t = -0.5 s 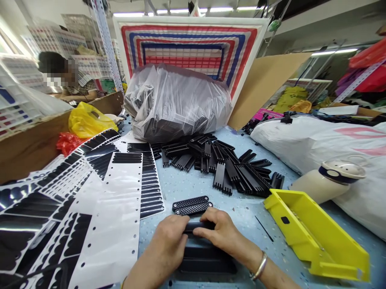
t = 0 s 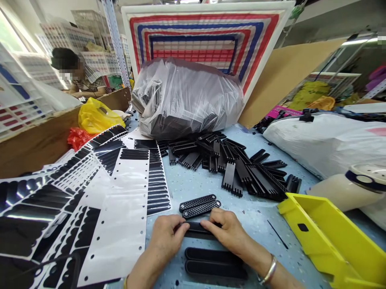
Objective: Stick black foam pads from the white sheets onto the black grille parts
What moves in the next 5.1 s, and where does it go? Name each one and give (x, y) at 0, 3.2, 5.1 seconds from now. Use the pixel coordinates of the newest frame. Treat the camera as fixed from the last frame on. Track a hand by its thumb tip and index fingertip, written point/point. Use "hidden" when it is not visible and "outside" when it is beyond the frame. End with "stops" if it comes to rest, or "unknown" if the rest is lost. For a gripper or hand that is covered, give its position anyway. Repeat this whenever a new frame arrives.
white backing sheet with black pads: (122, 210) (169, 258) (129, 201)
black oblong grille part: (199, 230) hidden (210, 243)
left hand: (186, 223)/(189, 232) (128, 260)/(136, 262) (187, 211)/(184, 221)
right hand: (200, 220)/(214, 234) (173, 285)/(167, 271) unknown

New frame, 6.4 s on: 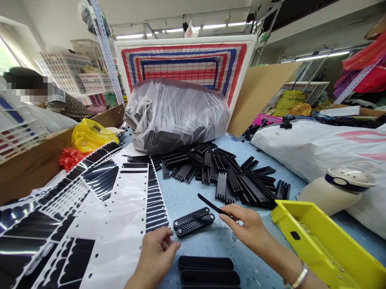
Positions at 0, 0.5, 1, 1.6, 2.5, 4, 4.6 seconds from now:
black oblong grille part: (195, 225) (199, 235) (196, 236) (196, 236) (195, 240) (197, 243) (201, 241)
black foam pad strip: (216, 208) (215, 233) (196, 233) (196, 234) (195, 235) (196, 239) (201, 239)
left hand: (179, 241)/(176, 239) (179, 241)/(184, 235) (181, 240)/(185, 233) (180, 240)/(184, 232) (181, 231)/(182, 235) (184, 230)/(181, 240) (184, 239)/(180, 235)
right hand: (221, 214)/(215, 216) (222, 234)/(215, 234) (211, 235)/(212, 245) (210, 236)/(209, 246) (209, 237)/(208, 246) (210, 233)/(205, 238) (237, 239)/(232, 238)

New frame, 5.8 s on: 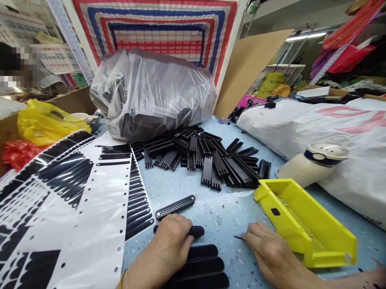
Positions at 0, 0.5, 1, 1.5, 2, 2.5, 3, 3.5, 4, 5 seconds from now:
thin black stick: (242, 238) (211, 225) (206, 223) (205, 222) (221, 212) (230, 212) stops
left hand: (187, 238)/(189, 239) (192, 239)/(191, 241) (192, 240)/(190, 243) (192, 238)/(195, 239) (194, 236)/(196, 239) (194, 234)/(196, 238) (144, 228)/(152, 229) (157, 222)/(160, 231) (157, 224)/(161, 232) (157, 225)/(160, 234)
right hand: (250, 236)/(244, 250) (217, 226)/(209, 231) (217, 225)/(206, 232) (205, 223)/(209, 233) (219, 213)/(213, 215) (197, 230)/(203, 237) (196, 229)/(202, 234) (194, 224)/(201, 232) (196, 222)/(204, 229) (196, 220)/(204, 228)

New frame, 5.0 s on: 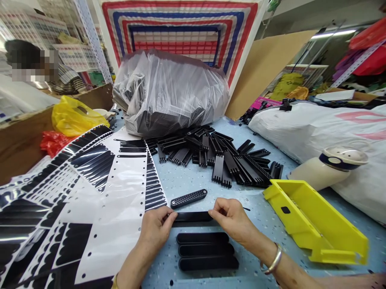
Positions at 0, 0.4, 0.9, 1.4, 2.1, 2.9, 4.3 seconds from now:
white backing sheet with black pads: (121, 205) (121, 205) (121, 205) (121, 205) (121, 205) (121, 205) (129, 198)
left hand: (174, 212)/(175, 221) (174, 212)/(176, 221) (174, 212)/(176, 221) (174, 212)/(176, 221) (174, 214)/(177, 221) (194, 211)/(176, 208) (129, 225)/(135, 216)
right hand: (210, 211)/(218, 219) (208, 211)/(216, 218) (208, 211)/(216, 218) (211, 204)/(217, 220) (200, 220)/(207, 224) (206, 214)/(214, 225) (153, 197)/(159, 202)

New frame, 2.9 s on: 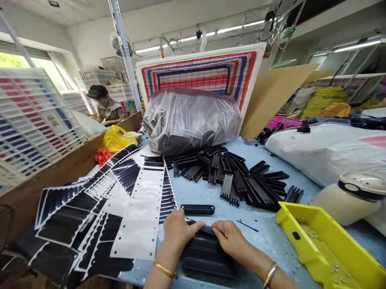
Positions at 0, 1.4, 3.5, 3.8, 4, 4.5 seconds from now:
white backing sheet with black pads: (143, 205) (147, 201) (144, 251) (118, 208) (143, 191) (143, 191)
black oblong grille part: (200, 230) hidden hidden (206, 235) stops
black foam pad strip: (200, 228) hidden hidden (206, 234) stops
black foam pad strip: hidden (150, 175) hidden hidden hidden (192, 225)
left hand: (200, 222)/(185, 218) (146, 225)/(151, 218) (132, 226)/(136, 227) (122, 160)/(123, 164) (128, 157)/(127, 155) (174, 218)/(172, 230)
right hand: (212, 227)/(218, 239) (166, 203)/(171, 208) unknown

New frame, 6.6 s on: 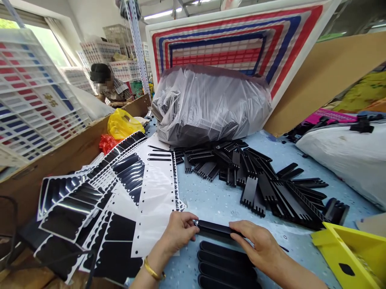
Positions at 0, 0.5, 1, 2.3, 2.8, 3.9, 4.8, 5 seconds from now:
black oblong grille part: (226, 261) (226, 261) (226, 261) (226, 261) (226, 261) (226, 261) (227, 269) (226, 268)
black oblong grille part: (216, 233) (215, 232) (214, 232) (216, 233) (217, 233) (229, 239) (230, 247) (231, 251)
black oblong grille part: (227, 273) (227, 273) (227, 273) (227, 273) (227, 273) (227, 273) (229, 284) (228, 282)
black oblong grille part: (228, 284) (228, 284) (228, 284) (228, 284) (228, 284) (228, 284) outside outside
black foam pad strip: (226, 249) (226, 249) (226, 249) (226, 249) (226, 249) (226, 249) (227, 256) (227, 257)
black foam pad strip: (217, 228) (215, 227) (213, 227) (214, 229) (215, 229) (228, 234) (227, 241) (227, 245)
left hand: (198, 229)/(201, 221) (198, 230)/(201, 223) (199, 226)/(200, 223) (202, 219)/(199, 227) (203, 220)/(200, 228) (227, 227)/(214, 218) outside/(206, 226) outside/(206, 230)
right hand: (233, 231)/(226, 229) (229, 231)/(223, 232) (229, 231)/(224, 236) (227, 236)/(221, 236) (230, 236)/(225, 237) (235, 228)/(239, 245) (244, 288)/(240, 242) outside/(242, 250)

